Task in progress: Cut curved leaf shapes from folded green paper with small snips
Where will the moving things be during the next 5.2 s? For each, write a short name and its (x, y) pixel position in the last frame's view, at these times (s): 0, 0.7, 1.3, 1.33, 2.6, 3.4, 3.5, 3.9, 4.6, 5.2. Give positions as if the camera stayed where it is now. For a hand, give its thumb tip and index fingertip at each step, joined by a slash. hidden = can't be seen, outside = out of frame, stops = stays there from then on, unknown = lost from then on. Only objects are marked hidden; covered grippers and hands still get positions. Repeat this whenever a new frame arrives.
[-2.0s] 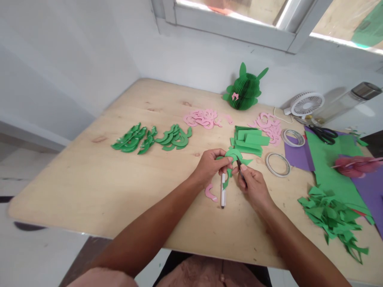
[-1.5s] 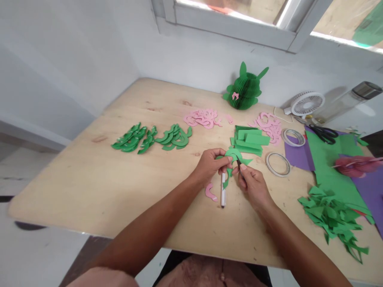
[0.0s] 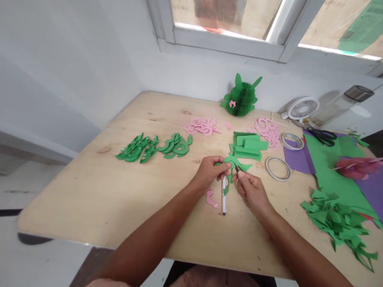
left hand: (233, 165)/(227, 170) (233, 166)/(226, 171) (232, 167)/(226, 172) (232, 167)/(226, 172) (229, 171)/(224, 173) (229, 171)/(223, 174) (228, 171)/(223, 174) (231, 170)/(226, 172) (241, 170)/(237, 173) (239, 168)/(234, 177)

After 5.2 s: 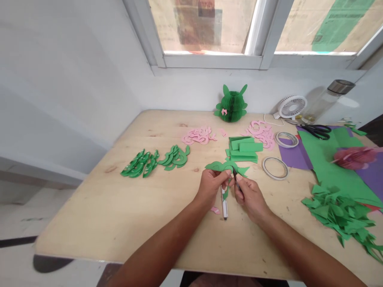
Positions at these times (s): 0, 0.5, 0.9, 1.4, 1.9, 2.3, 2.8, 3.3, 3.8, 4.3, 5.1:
left hand: (233, 171)/(229, 180) (231, 171)/(229, 180) (231, 171)/(229, 179) (230, 171)/(229, 178) (229, 171)/(228, 179) (229, 172)/(227, 179) (228, 173)/(226, 180) (229, 173)/(226, 180) (229, 175)/(226, 181) (228, 176)/(223, 181) (227, 178)/(222, 183)

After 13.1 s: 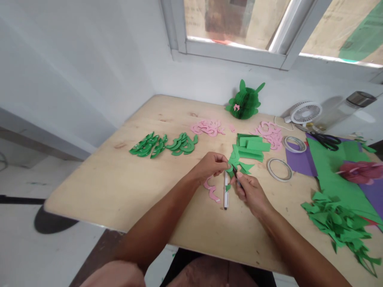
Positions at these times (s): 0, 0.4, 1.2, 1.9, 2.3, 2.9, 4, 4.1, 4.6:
curved folded green paper piece: (235, 158) (235, 158) (238, 158) (238, 158) (239, 159) (240, 159) (239, 162) stops

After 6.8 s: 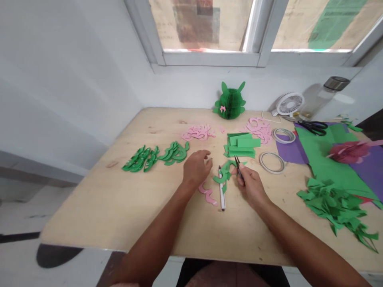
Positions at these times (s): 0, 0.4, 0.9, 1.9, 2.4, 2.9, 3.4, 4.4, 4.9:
small black-bladed snips: (239, 168) (238, 168) (238, 166) (254, 162) (255, 163) (253, 163) (251, 164) (252, 167) (254, 166)
curved folded green paper piece: (227, 169) (227, 169) (228, 169) (235, 165) (232, 163) (233, 164) (230, 165) (237, 170) (233, 165)
small green paper leaf cutout: (212, 162) (206, 155) stops
left hand: (210, 162)/(212, 159) (224, 173)/(221, 172) (226, 174)/(223, 172) (224, 168)/(229, 155) (222, 159)/(222, 158) (227, 164)/(225, 169) (232, 169)/(228, 172) (229, 173)/(235, 172) (223, 170)/(223, 153)
right hand: (240, 164)/(233, 174) (239, 164)/(232, 174) (239, 164)/(233, 174) (245, 162)/(250, 172) (245, 162)/(246, 168) unknown

